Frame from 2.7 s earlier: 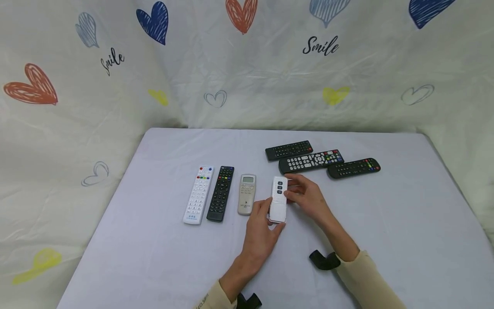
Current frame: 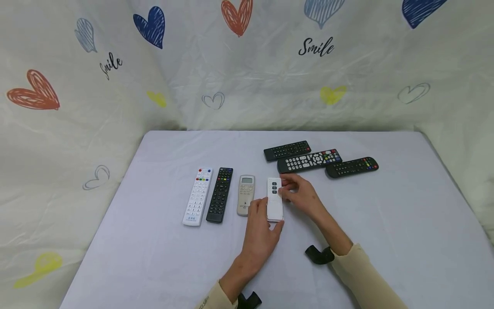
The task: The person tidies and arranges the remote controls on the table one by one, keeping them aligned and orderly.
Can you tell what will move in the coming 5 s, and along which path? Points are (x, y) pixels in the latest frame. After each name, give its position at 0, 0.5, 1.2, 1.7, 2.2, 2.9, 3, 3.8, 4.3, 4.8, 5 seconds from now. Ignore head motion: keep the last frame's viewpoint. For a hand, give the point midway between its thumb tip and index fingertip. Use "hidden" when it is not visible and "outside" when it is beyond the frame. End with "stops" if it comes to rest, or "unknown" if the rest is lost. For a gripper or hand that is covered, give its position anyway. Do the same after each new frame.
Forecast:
left hand: (283, 211) (286, 201) (288, 185) (288, 177) (287, 171) (285, 167) (285, 166) (289, 165) stops
right hand: (288, 184) (303, 176) (320, 169) (326, 166) (331, 163) (332, 159) (332, 159) (336, 156) (337, 157) (341, 156) (342, 156)

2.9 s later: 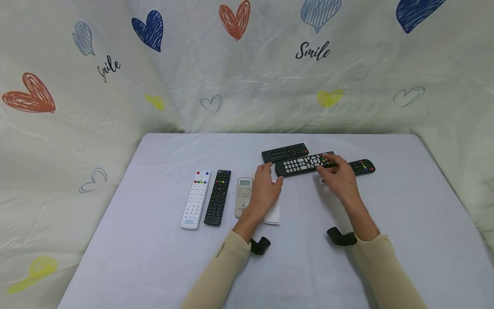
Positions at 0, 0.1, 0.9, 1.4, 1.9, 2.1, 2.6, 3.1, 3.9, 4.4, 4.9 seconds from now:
large black remote with white buttons: (306, 164) (306, 164) (308, 163) (307, 164) (308, 163) (309, 163) (310, 160) (315, 159) (322, 161) (324, 164) (325, 169)
left hand: (283, 169) (283, 169) (286, 167) (286, 166) (287, 168) (288, 168) (293, 164) (296, 166) (306, 174) (311, 178) (316, 184)
right hand: (329, 161) (329, 161) (334, 158) (335, 159) (338, 158) (339, 158) (343, 156) (349, 151) (353, 152) stops

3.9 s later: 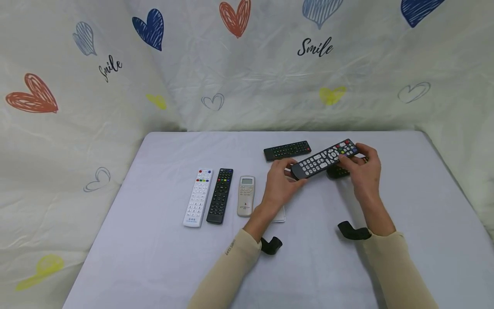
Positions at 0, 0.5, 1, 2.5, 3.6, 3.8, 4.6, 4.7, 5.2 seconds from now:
large black remote with white buttons: (325, 159) (326, 162) (327, 167) (324, 184) (321, 194) (319, 195) (316, 198) (316, 199) (312, 201)
left hand: (308, 172) (313, 176) (319, 182) (327, 204) (327, 216) (326, 217) (323, 220) stops
right hand: (356, 150) (355, 150) (355, 151) (344, 159) (334, 165) (332, 166) (327, 168) (325, 169) (319, 174)

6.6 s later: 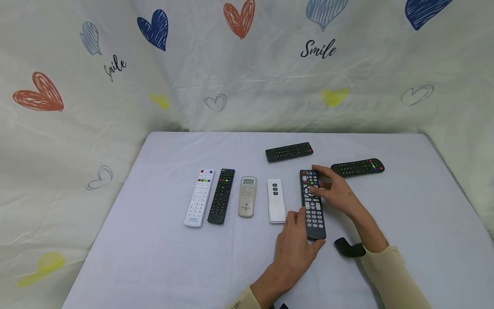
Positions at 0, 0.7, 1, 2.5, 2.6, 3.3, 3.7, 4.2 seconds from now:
left hand: (321, 225) (316, 210) (307, 193) (281, 162) (281, 162) (279, 157) stops
right hand: (319, 178) (326, 170) (329, 167) (324, 156) (324, 156) (321, 154) stops

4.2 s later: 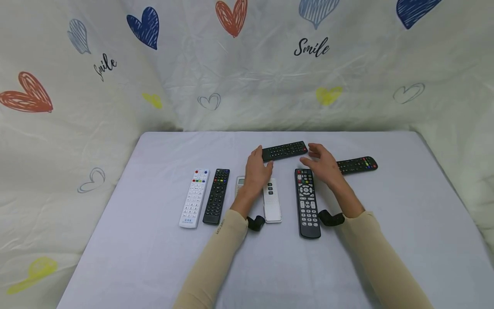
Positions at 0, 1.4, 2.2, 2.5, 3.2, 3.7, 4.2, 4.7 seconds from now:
short black remote with dark buttons: (284, 151) (286, 154) (295, 153) (299, 155) (303, 160) (310, 168) (315, 172) (320, 177)
left hand: (273, 153) (277, 157) (290, 163) (294, 165) (303, 171) (311, 181) (316, 186) (323, 191)
right hand: (313, 150) (314, 149) (321, 143) (322, 144) (323, 145) (328, 150) (333, 153) (337, 156)

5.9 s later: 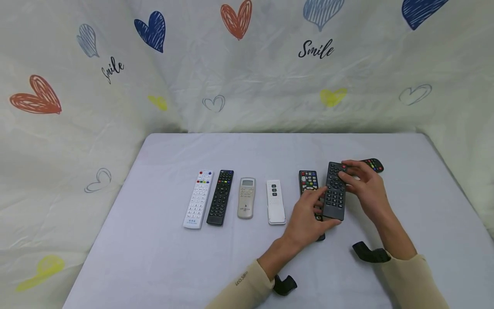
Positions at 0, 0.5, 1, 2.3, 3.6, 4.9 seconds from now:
short black remote with dark buttons: (335, 191) (341, 194) (343, 198) (343, 202) stops
rounded black remote with colored buttons: (368, 165) (368, 165) (368, 165) (356, 168) stops
left hand: (341, 205) (347, 208) (350, 213) (349, 216) (349, 215) (346, 186)
right hand: (348, 166) (353, 169) (355, 173) (349, 177) (348, 179) (378, 172)

